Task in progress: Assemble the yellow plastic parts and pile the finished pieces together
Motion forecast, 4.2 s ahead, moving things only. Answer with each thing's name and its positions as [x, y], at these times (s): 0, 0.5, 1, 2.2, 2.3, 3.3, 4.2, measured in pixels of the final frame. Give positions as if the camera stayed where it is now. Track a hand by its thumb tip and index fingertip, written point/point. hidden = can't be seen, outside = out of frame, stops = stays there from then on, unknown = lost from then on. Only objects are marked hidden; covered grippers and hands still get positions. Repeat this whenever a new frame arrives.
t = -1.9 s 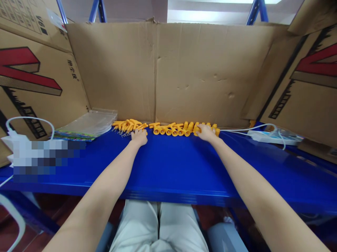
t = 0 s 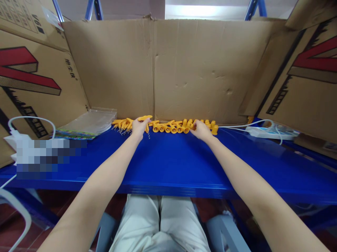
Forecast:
yellow T-handle corkscrew: [146, 121] [150, 122] [150, 120] [163, 129] [163, 129] [160, 131] [160, 132]
yellow plastic cap: [193, 127] [174, 134] [170, 133] [176, 131] stops
left hand: [149, 118]/[148, 118] [150, 116]/[150, 113] [148, 114]/[148, 110] [163, 132]/[163, 121] [162, 134]/[163, 126] [160, 134]/[161, 132] [160, 134]/[161, 132]
right hand: [191, 130]/[192, 127] [175, 137]/[172, 133] [170, 138]/[167, 132] [174, 134]/[172, 129] [174, 134]/[172, 129] [177, 135]/[176, 129] [175, 128]/[177, 134]

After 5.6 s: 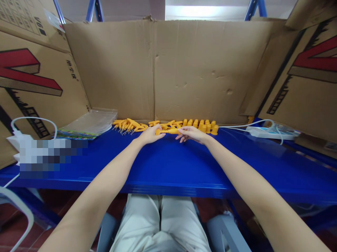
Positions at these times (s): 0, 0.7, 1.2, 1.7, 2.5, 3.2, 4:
yellow T-handle corkscrew: [160, 132] [165, 117] [177, 121] [179, 122] stops
yellow plastic cap: [174, 131] [177, 117] [183, 126] hidden hidden hidden hidden
left hand: [165, 134]/[161, 132] [156, 129]/[156, 119] [157, 133]/[158, 131] [158, 135]/[159, 136] [147, 130]/[149, 128] [141, 134]/[142, 129] [141, 129]/[143, 127]
right hand: [176, 130]/[177, 133] [177, 119]/[179, 113] [185, 128]/[178, 124] [184, 134]/[179, 125] [202, 130]/[201, 126] [195, 134]/[197, 128] [195, 134]/[196, 128]

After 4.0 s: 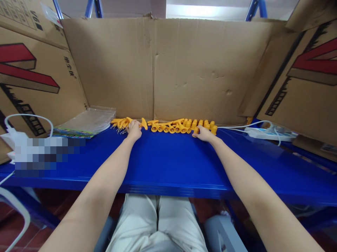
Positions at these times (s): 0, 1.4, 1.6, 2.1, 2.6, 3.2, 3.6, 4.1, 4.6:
yellow T-handle corkscrew: [143, 124] [152, 124] [153, 124] [161, 129] [159, 130] stops
yellow plastic cap: [196, 131] [176, 131] [176, 132] stops
left hand: [140, 128]/[142, 126] [156, 125]/[155, 121] [156, 125]/[156, 122] [160, 130]/[161, 124] [157, 135]/[159, 130] [156, 134]/[158, 129] [158, 134]/[158, 130] [162, 134]/[159, 131] [163, 134]/[159, 131]
right hand: [193, 134]/[195, 128] [175, 136]/[173, 131] [174, 135]/[172, 131] [174, 134]/[171, 129] [173, 134]/[170, 129] [174, 131]/[174, 130] [174, 130]/[175, 132] [174, 134]/[175, 128] [174, 133]/[177, 132]

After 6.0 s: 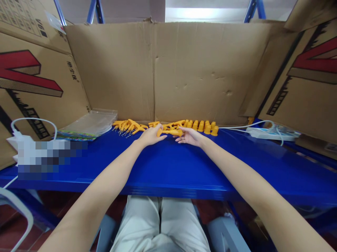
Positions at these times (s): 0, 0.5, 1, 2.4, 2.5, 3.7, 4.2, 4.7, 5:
yellow T-handle corkscrew: [161, 132] [178, 112] [176, 122] hidden hidden hidden hidden hidden hidden
yellow plastic cap: [176, 132] [189, 112] [179, 127] hidden hidden hidden hidden hidden hidden
yellow T-handle corkscrew: [140, 128] [140, 128] [140, 128] [140, 128] [140, 128] [139, 128] [135, 123] [139, 118] [137, 119]
yellow plastic cap: [215, 131] [215, 131] [215, 131] [213, 134] [213, 134] [199, 136] [199, 136] [198, 131] [197, 128]
left hand: [166, 136]/[163, 130] [164, 136]/[165, 130] [164, 137]/[165, 136] [164, 137]/[164, 139] [164, 137]/[165, 139] [141, 136]/[146, 131] [139, 127]/[134, 123] [141, 118]/[144, 123] [140, 116]/[147, 120]
right hand: [178, 129]/[175, 131] [186, 111]/[186, 110] [173, 127]/[172, 127] [209, 135]/[213, 131] [208, 137]/[214, 131] [196, 134]/[201, 133] [196, 135]/[201, 133] unknown

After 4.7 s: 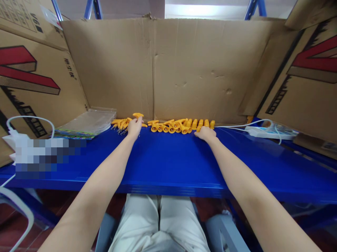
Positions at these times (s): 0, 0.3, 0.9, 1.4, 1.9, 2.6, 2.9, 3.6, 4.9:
yellow T-handle corkscrew: [138, 117] [136, 117] [153, 123] [160, 130] stops
yellow plastic cap: [197, 129] [195, 126] [172, 134] [174, 132] stops
left hand: [140, 116]/[143, 122] [139, 114]/[145, 118] [153, 118]/[159, 124] [159, 128]/[161, 127] [160, 136]/[162, 129] [157, 135]/[158, 129] [158, 136]/[159, 131] [162, 134]/[159, 131] [163, 135]/[160, 130]

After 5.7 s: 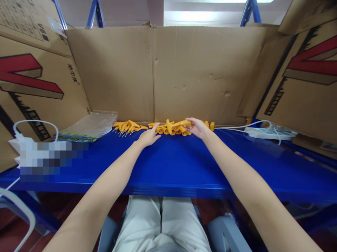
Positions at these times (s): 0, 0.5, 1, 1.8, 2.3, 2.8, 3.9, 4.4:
yellow T-handle corkscrew: [171, 126] [179, 111] [176, 123] stops
yellow plastic cap: [185, 124] [187, 116] [183, 127] hidden hidden hidden hidden hidden
yellow plastic cap: [206, 129] [206, 129] hidden hidden hidden [200, 132] hidden [199, 132]
yellow T-handle corkscrew: hidden hidden hidden hidden hidden hidden [132, 109] [144, 119]
left hand: [160, 136]/[160, 125] [160, 138]/[160, 138] [160, 138]/[161, 139] [161, 138]/[161, 139] [161, 138]/[161, 139] [158, 139]/[159, 140] [135, 112]/[130, 107] [149, 118]/[148, 119]
right hand: [186, 119]/[187, 119] [183, 117]/[184, 113] [181, 131]/[177, 126] unknown

